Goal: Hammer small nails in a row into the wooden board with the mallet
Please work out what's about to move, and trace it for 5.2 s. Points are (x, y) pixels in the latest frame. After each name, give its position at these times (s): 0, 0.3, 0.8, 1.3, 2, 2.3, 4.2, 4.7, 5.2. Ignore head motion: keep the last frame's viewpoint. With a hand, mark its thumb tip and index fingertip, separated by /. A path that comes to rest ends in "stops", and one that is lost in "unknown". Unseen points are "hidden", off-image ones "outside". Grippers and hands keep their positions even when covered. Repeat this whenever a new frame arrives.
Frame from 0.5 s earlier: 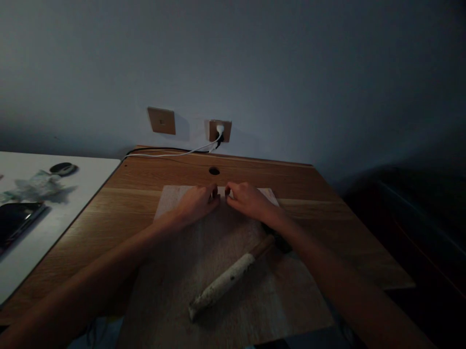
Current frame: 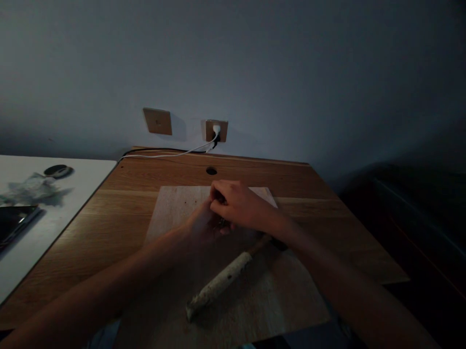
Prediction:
bunch of small nails: (221, 223) (216, 227) hidden hidden (247, 235) stops
right hand: (215, 202)/(214, 205) (218, 209)/(210, 212) (241, 206)/(237, 205) (262, 217)/(258, 217) (303, 245)/(297, 242) (301, 256)/(296, 245) (251, 259)/(247, 255) (320, 267)/(314, 259) (269, 284)/(259, 260)

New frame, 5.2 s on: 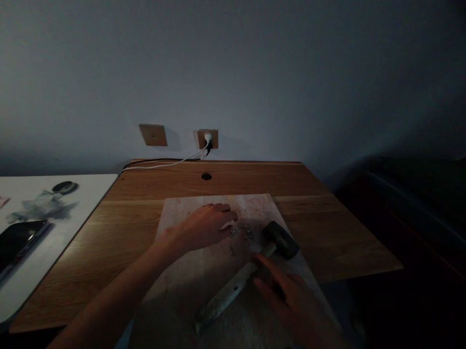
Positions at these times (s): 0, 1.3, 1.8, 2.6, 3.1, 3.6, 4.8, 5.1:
black-headed mallet with wooden handle: (252, 267) (294, 256) (289, 261) (295, 256) (297, 245) (301, 248) (293, 248) (293, 248)
left hand: (227, 227)/(233, 226) (253, 204)/(259, 201) (251, 207)/(257, 205) (252, 209)/(259, 208) (252, 210)/(261, 201) stops
right hand: (258, 277)/(250, 256) (290, 246)/(287, 226) (285, 253)/(279, 234) (284, 243)/(280, 229) (286, 233)/(285, 218) (290, 235)/(289, 221) (279, 234)/(280, 219) (279, 234)/(279, 220)

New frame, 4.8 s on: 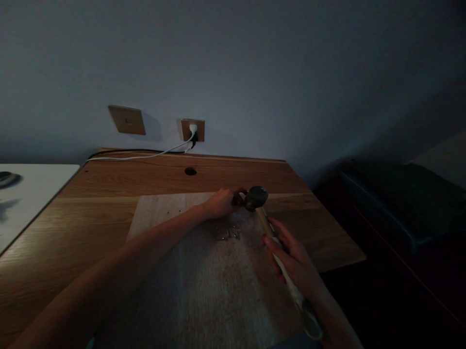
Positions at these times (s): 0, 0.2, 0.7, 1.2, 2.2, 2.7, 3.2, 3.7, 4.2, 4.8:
black-headed mallet with wooden handle: (277, 247) (277, 247) (279, 252) (278, 253) (277, 254) (277, 255) (276, 254) (275, 253) (260, 245) (271, 268)
left hand: (238, 208)/(247, 197) (239, 208)/(247, 196) (238, 208)/(246, 197) (231, 224)/(241, 223) (228, 207)/(234, 204) (228, 207)/(235, 205) (229, 206)/(233, 204) (228, 207)/(236, 204) (227, 208)/(236, 195) (214, 233)/(215, 229)

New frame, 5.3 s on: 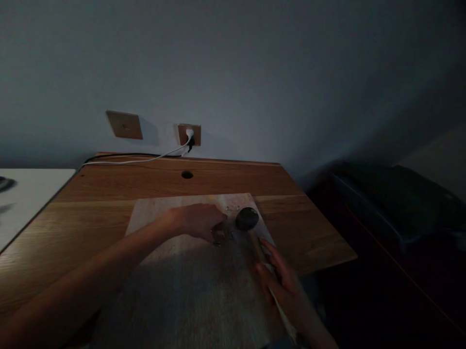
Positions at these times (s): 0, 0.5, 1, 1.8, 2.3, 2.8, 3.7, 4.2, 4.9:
black-headed mallet with wooden handle: (267, 269) (268, 269) (267, 268) (265, 264) (265, 268) (257, 262) (243, 250) (267, 267) (266, 269)
left hand: (213, 234)/(215, 232) (213, 205)/(219, 205) (215, 211)/(220, 210) (210, 221)/(212, 214) (211, 231)/(221, 229) (202, 211)/(210, 208) (200, 216)/(210, 193) (219, 236)/(224, 239) (195, 210)/(199, 209)

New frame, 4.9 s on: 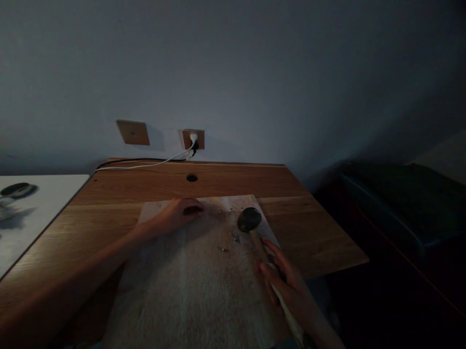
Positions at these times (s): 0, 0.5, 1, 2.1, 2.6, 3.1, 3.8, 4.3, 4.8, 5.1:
black-headed mallet with wooden handle: (271, 270) (263, 264) (232, 246) hidden hidden (267, 270) (229, 250) (253, 261) (270, 274) (262, 268)
small metal nail: hidden hidden hidden hidden (199, 213) (190, 211) (189, 210) (192, 214) stops
left hand: (199, 211)/(204, 211) (198, 213)/(202, 212) (197, 218)/(202, 198) (234, 240)/(232, 243) (199, 214)/(204, 214) (187, 213)/(190, 213) (186, 217)/(193, 203) (190, 222)/(194, 211) (217, 257)/(217, 263) (175, 215)/(181, 214)
right hand: (261, 260)/(261, 241) (253, 255)/(252, 234) (220, 238)/(221, 219) unknown

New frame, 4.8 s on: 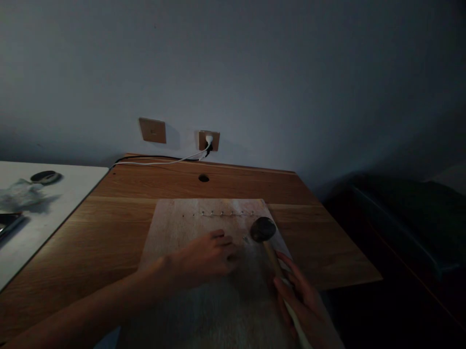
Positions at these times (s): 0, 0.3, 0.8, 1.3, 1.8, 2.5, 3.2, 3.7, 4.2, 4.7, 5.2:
black-headed mallet with wooden handle: (282, 281) (274, 274) (253, 267) (251, 261) (250, 262) (221, 248) (290, 270) (282, 269) (260, 269) (234, 254) (213, 250)
left hand: (229, 259)/(229, 264) (189, 213)/(194, 213) (188, 215)/(195, 215) (187, 214)/(197, 214) (190, 215)/(198, 214) (191, 219)/(195, 198) (248, 246)/(245, 248) (179, 212)/(186, 213) (176, 217)/(183, 218) (180, 217)/(186, 212) (180, 221)/(184, 196)
right hand: (276, 274)/(274, 253) (268, 266)/(267, 247) (244, 261)/(243, 240) (243, 255)/(242, 234) (240, 257)/(239, 235) (208, 241)/(208, 222) (284, 257)/(282, 240) (275, 262)/(275, 242) (251, 260)/(251, 241) (224, 245)/(224, 226) (200, 241)/(200, 222)

